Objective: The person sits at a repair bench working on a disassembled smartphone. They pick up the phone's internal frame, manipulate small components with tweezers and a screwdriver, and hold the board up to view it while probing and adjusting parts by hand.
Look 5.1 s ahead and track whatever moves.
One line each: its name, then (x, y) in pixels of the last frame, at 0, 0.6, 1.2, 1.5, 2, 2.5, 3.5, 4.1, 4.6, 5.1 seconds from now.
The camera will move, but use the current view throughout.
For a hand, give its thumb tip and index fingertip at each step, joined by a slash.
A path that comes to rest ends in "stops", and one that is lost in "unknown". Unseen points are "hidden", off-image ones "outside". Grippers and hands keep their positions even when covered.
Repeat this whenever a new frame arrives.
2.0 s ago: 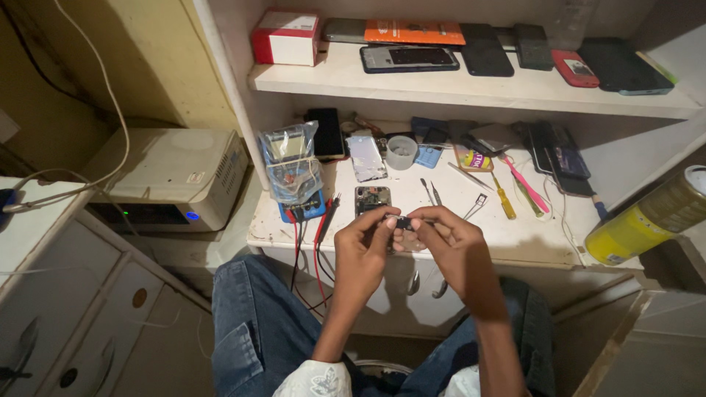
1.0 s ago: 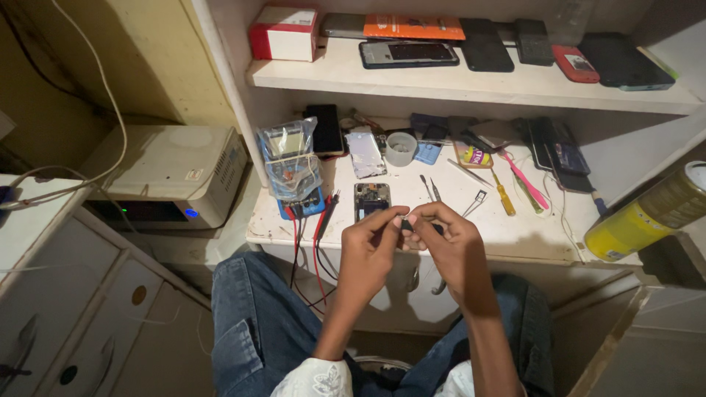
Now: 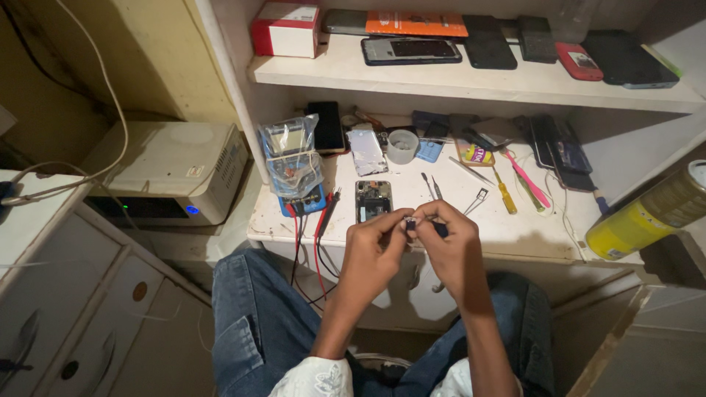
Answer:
small black circuit board: (425, 226) (424, 225) (418, 225) (424, 223) (420, 224) (406, 218) (402, 215) (403, 210) stops
left hand: (404, 226)/(412, 212) (399, 225)/(396, 214) (385, 219)/(381, 214) (383, 217)/(377, 227) (395, 217)/(395, 212) (382, 214)/(385, 210) (380, 206)/(388, 205) (385, 209)/(393, 213) (392, 218)/(396, 217) (390, 215)/(395, 219)

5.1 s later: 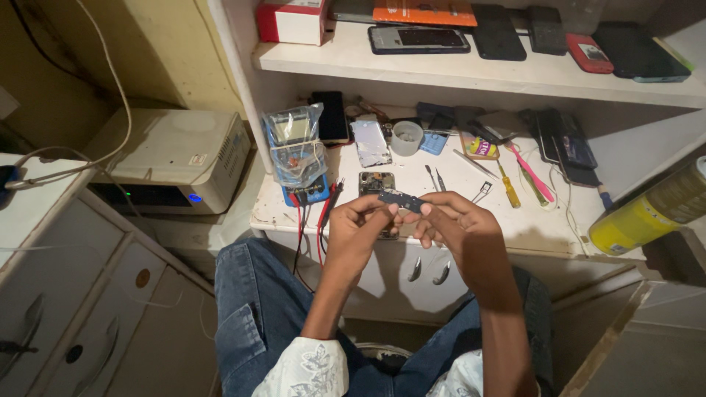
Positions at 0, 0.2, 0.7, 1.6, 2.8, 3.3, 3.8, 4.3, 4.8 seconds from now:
small black circuit board: (402, 200) (400, 201) (362, 221) (374, 231) (371, 238) (372, 239) (388, 201) (391, 169) (396, 169)
metal tweezers: (475, 200) (475, 200) (475, 200) (474, 201) (471, 201) (471, 201) (474, 156) (443, 170) (436, 171)
left hand: (393, 207)/(398, 211) (392, 207)/(395, 216) (347, 217)/(355, 221) (371, 224)/(383, 222) (370, 231)/(381, 230) (372, 234)/(382, 233) (390, 196)/(396, 193) (380, 158)/(385, 139) (385, 163)/(383, 151)
right hand: (427, 208)/(416, 206) (424, 210)/(415, 207) (445, 218)/(441, 222) (468, 206)/(479, 210) (463, 213)/(477, 219) (466, 218)/(477, 222) (489, 202)/(493, 192) (465, 223)/(464, 198) (452, 227)/(452, 201)

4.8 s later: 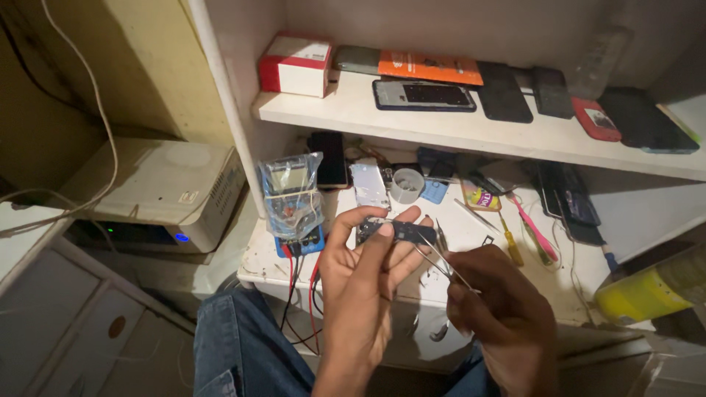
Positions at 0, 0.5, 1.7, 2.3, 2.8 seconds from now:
metal tweezers: (448, 268) (435, 265) (431, 265) stops
left hand: (386, 226)/(384, 211) (381, 228)/(373, 223) stops
right hand: (455, 292)/(455, 262) (443, 287)/(440, 257) (433, 284)/(429, 257) (435, 284)/(431, 255) (429, 284)/(428, 255)

